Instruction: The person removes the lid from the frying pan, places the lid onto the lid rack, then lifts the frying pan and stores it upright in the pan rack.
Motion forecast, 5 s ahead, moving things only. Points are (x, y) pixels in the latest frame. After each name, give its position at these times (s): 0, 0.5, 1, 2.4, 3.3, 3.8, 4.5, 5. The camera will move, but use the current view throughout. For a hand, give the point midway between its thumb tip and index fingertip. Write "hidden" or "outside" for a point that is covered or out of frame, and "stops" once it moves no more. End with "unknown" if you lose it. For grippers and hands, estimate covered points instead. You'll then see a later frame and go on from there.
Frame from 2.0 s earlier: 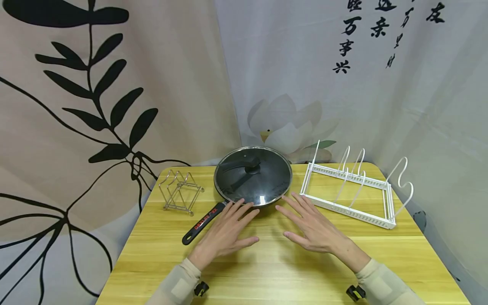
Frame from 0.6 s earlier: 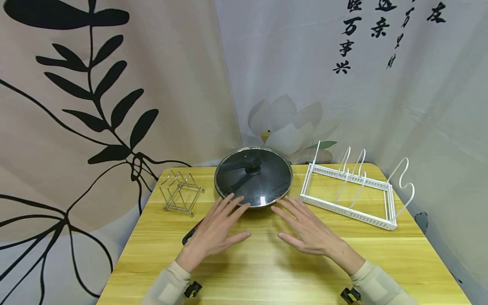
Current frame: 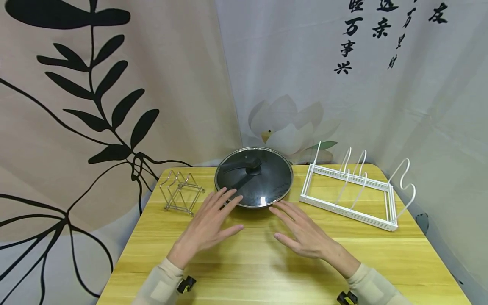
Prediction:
left hand: (238, 211) (234, 204) (230, 197) (226, 174) (221, 164) (219, 161) (217, 160) (222, 160)
right hand: (268, 220) (262, 222) (258, 224) (242, 223) (234, 224) (227, 226) (219, 222) (215, 218)

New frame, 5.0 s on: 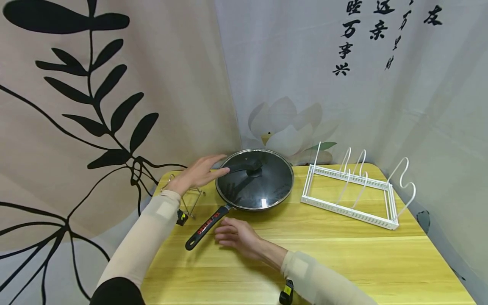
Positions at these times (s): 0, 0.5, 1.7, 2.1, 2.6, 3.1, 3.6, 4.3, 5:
left hand: (223, 162) (227, 163) (238, 167) stops
right hand: (217, 221) (210, 219) stops

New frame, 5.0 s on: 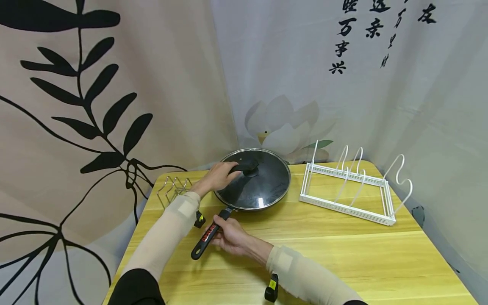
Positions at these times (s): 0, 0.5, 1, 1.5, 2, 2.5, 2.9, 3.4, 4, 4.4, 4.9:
glass lid with black handle: (252, 178) (253, 173) (253, 169) (250, 170) (246, 169) (244, 165) (240, 162) (237, 158) (236, 156) (235, 154) (234, 151)
left hand: (236, 169) (234, 163) (232, 160) (226, 163) (220, 162) (216, 160) (212, 159) (207, 158) (206, 157) stops

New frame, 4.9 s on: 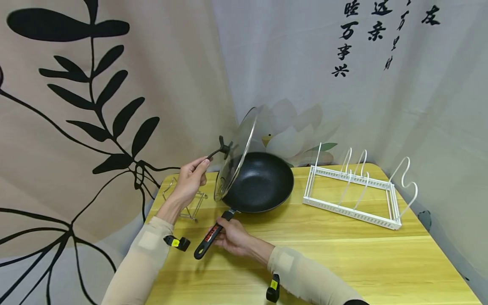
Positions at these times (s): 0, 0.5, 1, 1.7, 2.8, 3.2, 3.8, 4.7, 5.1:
glass lid with black handle: (236, 153) (233, 154) (230, 154) (226, 154) (216, 151) (213, 149) (205, 151) (190, 152) (184, 154)
left hand: (206, 158) (203, 159) (199, 160) (197, 160) (187, 161) (184, 161) (177, 163) (164, 167) (158, 170)
right hand: (213, 220) (212, 220) (211, 220) (213, 221) (217, 227) (219, 228) (224, 228) stops

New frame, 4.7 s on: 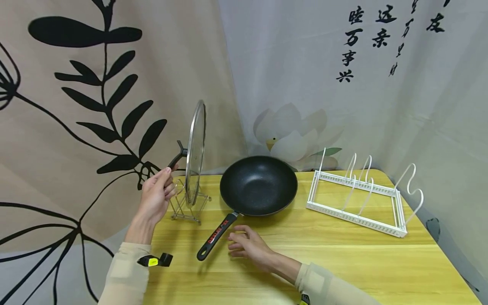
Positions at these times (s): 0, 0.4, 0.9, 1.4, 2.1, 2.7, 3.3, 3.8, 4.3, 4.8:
glass lid with black handle: (196, 153) (190, 156) (181, 155) (175, 158) (172, 160) (170, 160) (169, 161) stops
left hand: (170, 168) (164, 170) (157, 171) (150, 173) (147, 174) (146, 175) (145, 175) stops
right hand: (228, 231) (229, 231) (231, 231) (232, 232) (228, 222) (223, 211) (214, 204) (205, 200) (196, 197) (189, 195)

